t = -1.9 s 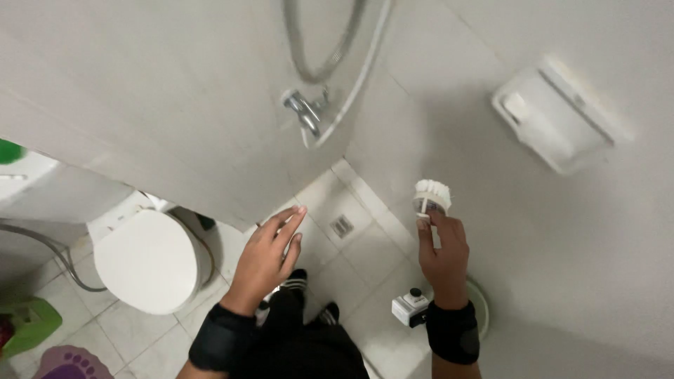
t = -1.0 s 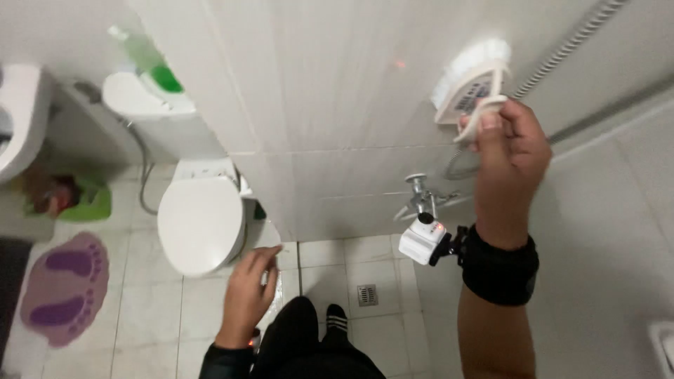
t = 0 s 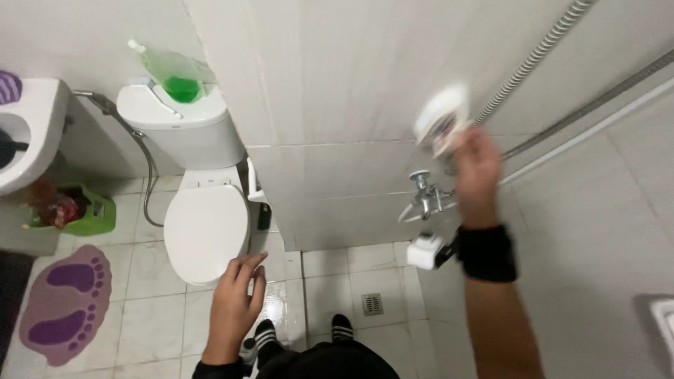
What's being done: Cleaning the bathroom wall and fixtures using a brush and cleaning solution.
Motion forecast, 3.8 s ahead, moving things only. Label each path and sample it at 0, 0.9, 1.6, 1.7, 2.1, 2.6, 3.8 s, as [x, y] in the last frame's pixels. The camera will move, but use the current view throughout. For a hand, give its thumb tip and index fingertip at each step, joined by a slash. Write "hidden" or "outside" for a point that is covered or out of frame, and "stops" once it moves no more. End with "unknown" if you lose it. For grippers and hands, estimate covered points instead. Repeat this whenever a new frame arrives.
white scrub brush: [442, 123] [394, 46] [400, 80] [387, 126] [359, 143] [282, 178] [269, 132]
left hand: [262, 273]/[263, 254] [211, 257]/[219, 242] [235, 248]/[239, 231] [236, 250]/[240, 233] [266, 238]/[269, 228] [291, 203]/[285, 199] [267, 163]/[270, 153]
right hand: [461, 139]/[452, 132] [426, 56]/[418, 57] [420, 108]/[410, 114] [398, 149]/[393, 153] [361, 169]/[366, 160] [299, 200]/[296, 186] [277, 139]/[275, 80]

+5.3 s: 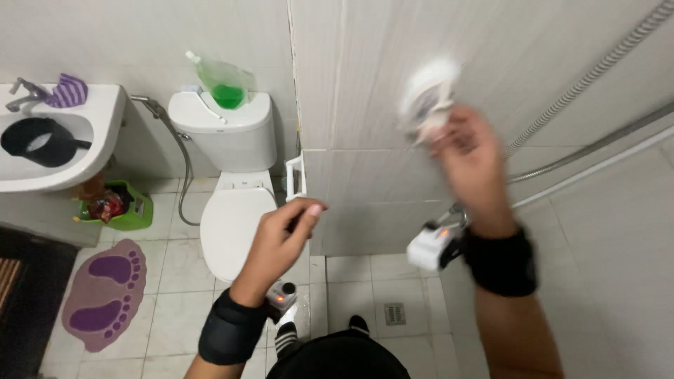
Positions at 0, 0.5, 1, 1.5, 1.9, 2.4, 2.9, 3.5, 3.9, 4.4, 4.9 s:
white scrub brush: [429, 101] [430, 139] [470, 158] [498, 111] [476, 63] [393, 124] [359, 147] [329, 145] [329, 82] [421, 79] [428, 108]
left hand: [319, 208]/[325, 208] [310, 238]/[314, 238] [292, 268]/[296, 268] [294, 261]/[296, 259] [291, 259]/[294, 255] [242, 274]/[247, 268] [226, 269]/[232, 265] [236, 270]/[244, 265] [249, 265]/[256, 253] [267, 261]/[276, 250] [298, 256]/[305, 246]
right hand: [435, 130]/[436, 113] [440, 162]/[439, 150] [482, 177]/[476, 172] [527, 129]/[507, 139] [506, 73]/[487, 77] [409, 148]/[403, 140] [369, 167]/[363, 163] [339, 168]/[333, 160] [347, 113]/[342, 93] [443, 103]/[434, 92] [449, 129]/[437, 125]

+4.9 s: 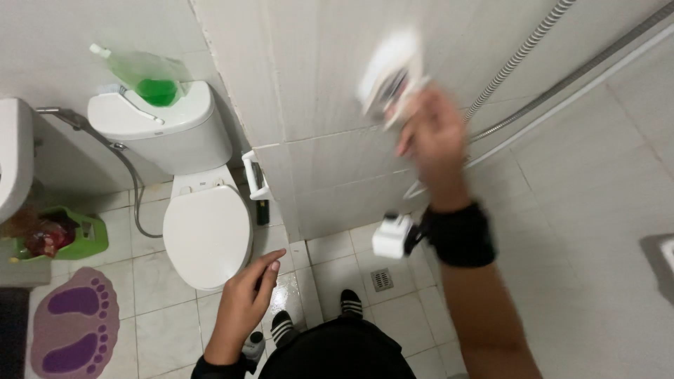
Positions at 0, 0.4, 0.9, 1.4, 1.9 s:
white scrub brush: [392, 81] [398, 127] [488, 43] [446, 28] [314, 61]
left hand: [277, 264]/[283, 251] [288, 264]/[292, 253] [304, 258]/[306, 248] [286, 260]/[282, 243] [204, 292]/[183, 273]
right hand: [419, 103]/[405, 99] [413, 143]/[402, 139] [518, 63]/[498, 65] [486, 35]/[457, 28] [342, 78]/[330, 67]

